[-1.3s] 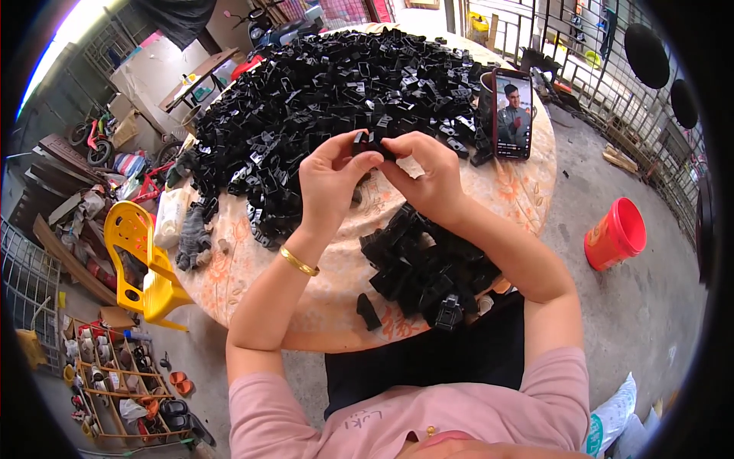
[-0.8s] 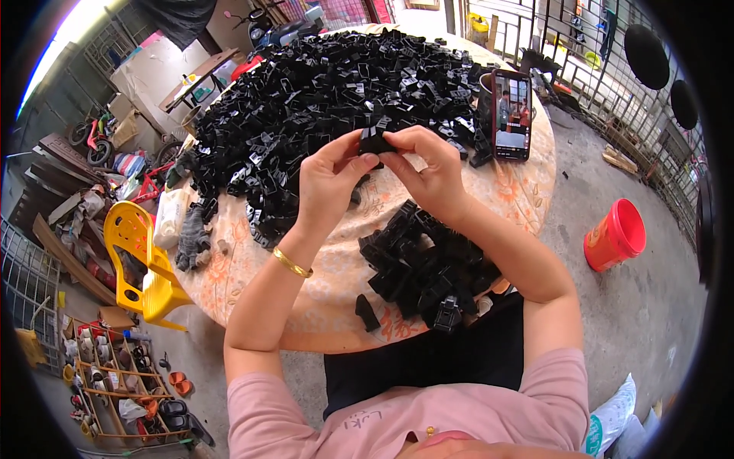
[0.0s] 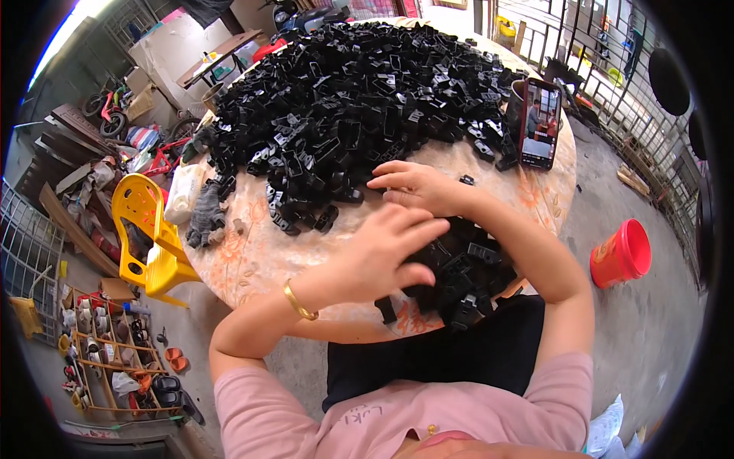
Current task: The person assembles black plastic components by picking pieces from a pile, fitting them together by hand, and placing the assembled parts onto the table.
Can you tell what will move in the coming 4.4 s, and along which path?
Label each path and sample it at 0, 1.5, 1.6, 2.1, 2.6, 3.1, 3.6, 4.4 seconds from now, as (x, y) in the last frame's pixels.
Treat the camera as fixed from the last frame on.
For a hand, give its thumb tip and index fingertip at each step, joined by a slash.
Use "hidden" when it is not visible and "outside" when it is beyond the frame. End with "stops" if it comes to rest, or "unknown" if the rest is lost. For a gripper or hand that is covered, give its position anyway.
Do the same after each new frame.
black plastic clip: hidden (372, 145) (370, 146) (370, 143) (364, 155) (398, 217) stops
black plastic clip: hidden hidden hidden hidden hidden hidden (430, 119) (383, 133)
left hand: (431, 281)/(442, 227) (377, 155)/(375, 132) (376, 154)/(373, 131) (369, 153)/(369, 129) (376, 153)/(372, 140) (416, 183)/(411, 170) (391, 158)/(387, 143) (379, 143)/(382, 135)
right hand: (387, 201)/(372, 184) (385, 160)/(384, 147) (385, 162)/(386, 148) (382, 163)/(382, 151) (380, 174)/(381, 153) (440, 127)/(430, 111) (445, 125)/(428, 108) (398, 148)/(399, 128)

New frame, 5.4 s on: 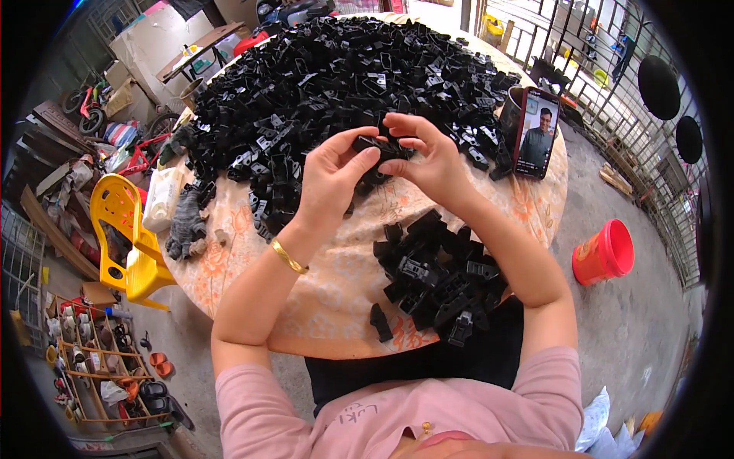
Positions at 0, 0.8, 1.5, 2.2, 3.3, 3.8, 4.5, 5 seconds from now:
black plastic clip: (381, 149) (412, 245) (412, 245) hidden hidden hidden hidden hidden
left hand: (378, 149)/(379, 130) (360, 181)/(364, 161) (384, 166)/(371, 140) (425, 258)/(432, 223) (359, 148)/(354, 118) (371, 157)/(351, 117) (415, 257)/(431, 222) (335, 198)/(335, 188)
right hand: (383, 161)/(389, 118) (387, 172)/(389, 159) (375, 176)/(380, 152) (416, 143)/(401, 121) (386, 153)/(381, 142) (378, 165)/(380, 139) (427, 124)/(414, 99) (407, 130)/(400, 118)

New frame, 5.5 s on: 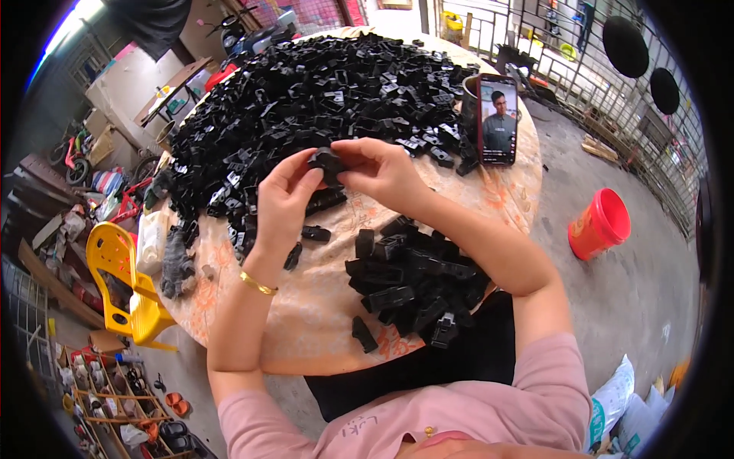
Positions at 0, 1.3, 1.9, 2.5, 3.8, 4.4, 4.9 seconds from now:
black plastic clip: (328, 164) (334, 183) hidden hidden hidden hidden hidden
black plastic clip: hidden hidden (408, 144) (333, 175) (342, 170) hidden hidden
left hand: (318, 169)/(317, 150) (342, 193)/(339, 164) (315, 235)/(318, 218) (342, 188)/(324, 154) (340, 179)/(324, 151) (355, 215)/(354, 201) (348, 211)/(347, 196)
right hand: (343, 178)/(334, 146) (351, 210)/(337, 183) (410, 153)/(418, 145) (345, 188)/(350, 181) (344, 186)/(347, 155) (387, 170)/(400, 158) (368, 159)/(366, 130)

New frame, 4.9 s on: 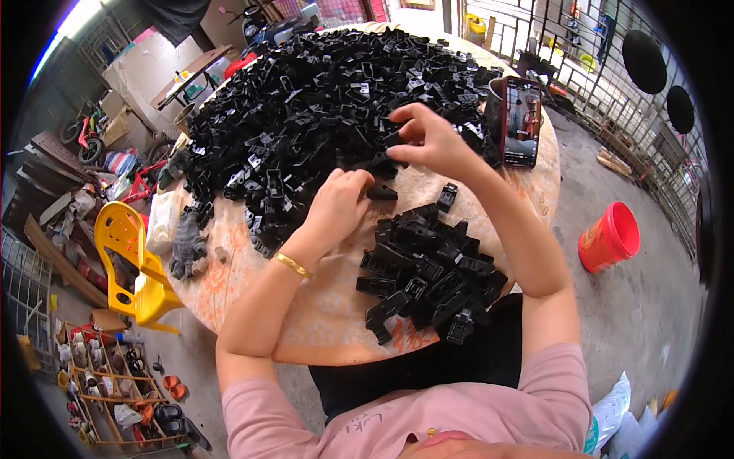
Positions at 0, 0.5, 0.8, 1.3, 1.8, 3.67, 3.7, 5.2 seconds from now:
black plastic clip: (393, 142) (409, 149) (379, 134) (360, 157) (349, 154) hidden hidden hidden
left hand: (367, 202)/(367, 187) (379, 184)/(378, 173) (348, 158)/(356, 151) (353, 166)/(352, 143) (356, 160)/(347, 135) (357, 172)/(355, 152) (358, 172)/(355, 153) (386, 164)/(378, 148)
right hand: (391, 151)/(391, 123) (391, 124)/(383, 122) (394, 129)/(383, 120) (367, 180)/(366, 165) (366, 168)/(369, 141) (367, 167)/(359, 141) (367, 167)/(359, 141) (403, 141)/(391, 132)

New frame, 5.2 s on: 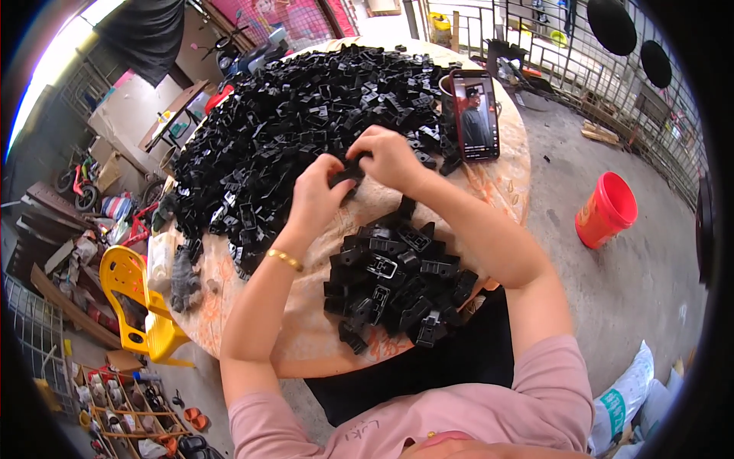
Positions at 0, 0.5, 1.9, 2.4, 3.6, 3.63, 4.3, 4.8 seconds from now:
black plastic clip: (350, 172) (326, 173) hidden hidden hidden hidden hidden hidden
black plastic clip: hidden hidden (359, 163) (332, 166) hidden hidden hidden hidden
black plastic clip: hidden hidden hidden hidden hidden hidden (335, 163) (321, 160)
left hand: (350, 182)/(340, 168) (320, 183)/(315, 165) (341, 201)/(352, 184) (331, 176)/(328, 163) (328, 205)/(322, 191) (329, 205)/(323, 191) (329, 173)/(332, 162) (320, 169)/(314, 154)
right hand: (363, 157)/(350, 150) (334, 182)/(325, 155) (377, 167)/(355, 154) (341, 174)/(334, 157) (367, 150)/(343, 132) (367, 149)/(345, 132) (339, 170)/(331, 140) (332, 174)/(322, 145)

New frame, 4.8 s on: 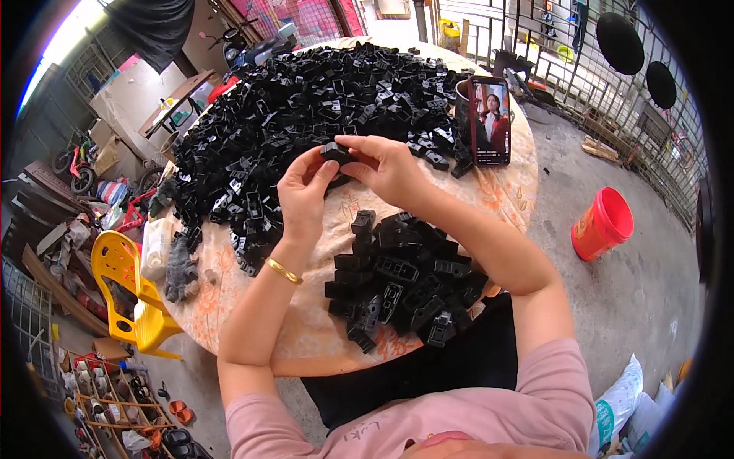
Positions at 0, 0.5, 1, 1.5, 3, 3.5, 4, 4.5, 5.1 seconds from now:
black plastic clip: hidden hidden hidden (368, 180) (333, 184) (341, 174) (352, 195) hidden hidden
small black plastic insert: hidden hidden hidden (311, 176) (329, 186) (339, 175) (350, 195) hidden hidden
black plastic clip: hidden hidden hidden hidden hidden (376, 176) (376, 176) (371, 172) (343, 158)
left hand: (334, 162)/(327, 146) (338, 161)/(335, 143) (333, 177)/(332, 166) (325, 182)/(316, 161) (329, 160)/(343, 172) (355, 183)/(347, 161) (366, 208)/(368, 185) (343, 186)/(334, 178) (340, 167)/(343, 156)
right hand: (345, 168)/(337, 137) (350, 176)/(343, 132) (366, 180)/(368, 167) (367, 189)/(370, 176) (355, 181)/(339, 172) (376, 145)/(368, 120) (368, 152)/(357, 151) (373, 186)/(378, 167) (354, 161)/(353, 154)

